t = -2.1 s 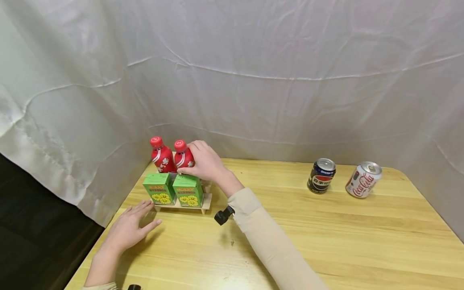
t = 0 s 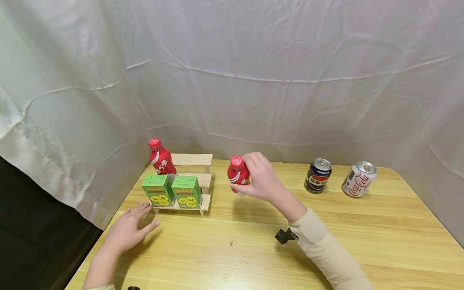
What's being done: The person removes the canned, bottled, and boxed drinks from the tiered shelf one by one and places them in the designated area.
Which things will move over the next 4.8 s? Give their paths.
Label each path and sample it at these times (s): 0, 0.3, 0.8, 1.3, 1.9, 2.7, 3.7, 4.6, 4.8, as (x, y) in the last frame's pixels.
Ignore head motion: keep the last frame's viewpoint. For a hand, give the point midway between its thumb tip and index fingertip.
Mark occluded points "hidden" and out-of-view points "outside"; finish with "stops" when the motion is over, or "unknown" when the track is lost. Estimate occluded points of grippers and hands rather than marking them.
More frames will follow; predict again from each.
red and white drink bottle: (239, 174) (249, 178) (268, 184) (288, 185) (314, 186) (349, 190) (365, 196) (371, 196) (371, 196)
right hand: (237, 173) (248, 178) (266, 186) (287, 187) (319, 190) (352, 193) (370, 194) (376, 197) (377, 196)

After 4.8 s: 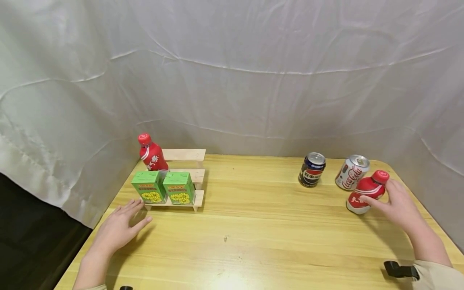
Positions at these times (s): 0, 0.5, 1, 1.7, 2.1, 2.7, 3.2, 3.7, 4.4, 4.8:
right hand: (370, 190) (375, 190) (382, 177) (352, 182) (326, 188) (292, 189) (263, 184) (240, 180) (209, 168) (188, 163)

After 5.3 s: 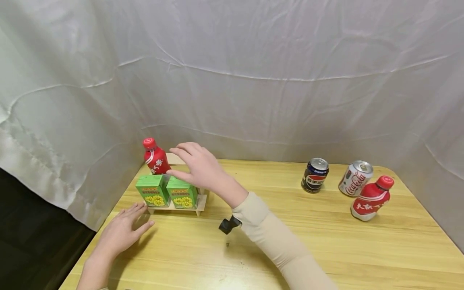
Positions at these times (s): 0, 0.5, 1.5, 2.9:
right hand: (171, 162) (165, 159) (161, 160) (157, 158)

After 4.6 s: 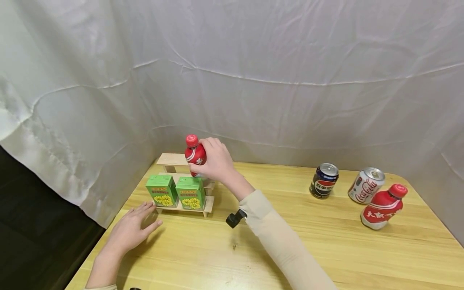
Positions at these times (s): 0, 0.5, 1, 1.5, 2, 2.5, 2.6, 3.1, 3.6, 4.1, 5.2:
red and white drink bottle: hidden (210, 159) (229, 166) (246, 173) (262, 183) (283, 193) (287, 195) (310, 196) (325, 199) (330, 201) (335, 202)

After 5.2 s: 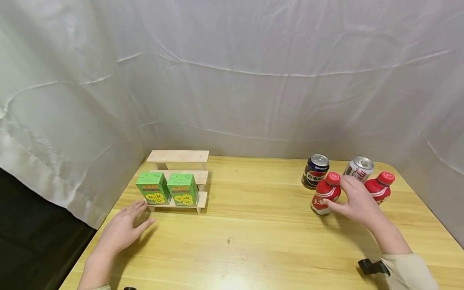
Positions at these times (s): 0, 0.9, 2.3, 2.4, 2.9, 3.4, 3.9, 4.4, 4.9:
right hand: (331, 194) (336, 192) (308, 195) (304, 198) (280, 208) (255, 204) (232, 195) (212, 189) (196, 183)

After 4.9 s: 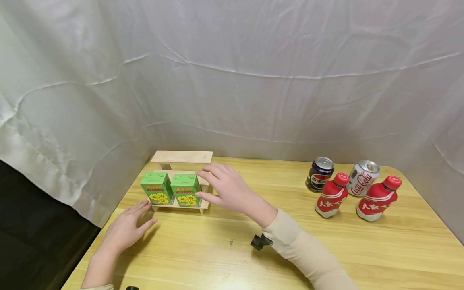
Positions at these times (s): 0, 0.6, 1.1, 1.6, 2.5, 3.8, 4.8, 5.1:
green drink carton: (186, 190) (186, 190) (186, 190) (185, 191) (186, 193) (228, 198) (277, 209) (290, 210)
right hand: (199, 184) (189, 180) (189, 182) (187, 184) (188, 190) (229, 198) (278, 205) (292, 206)

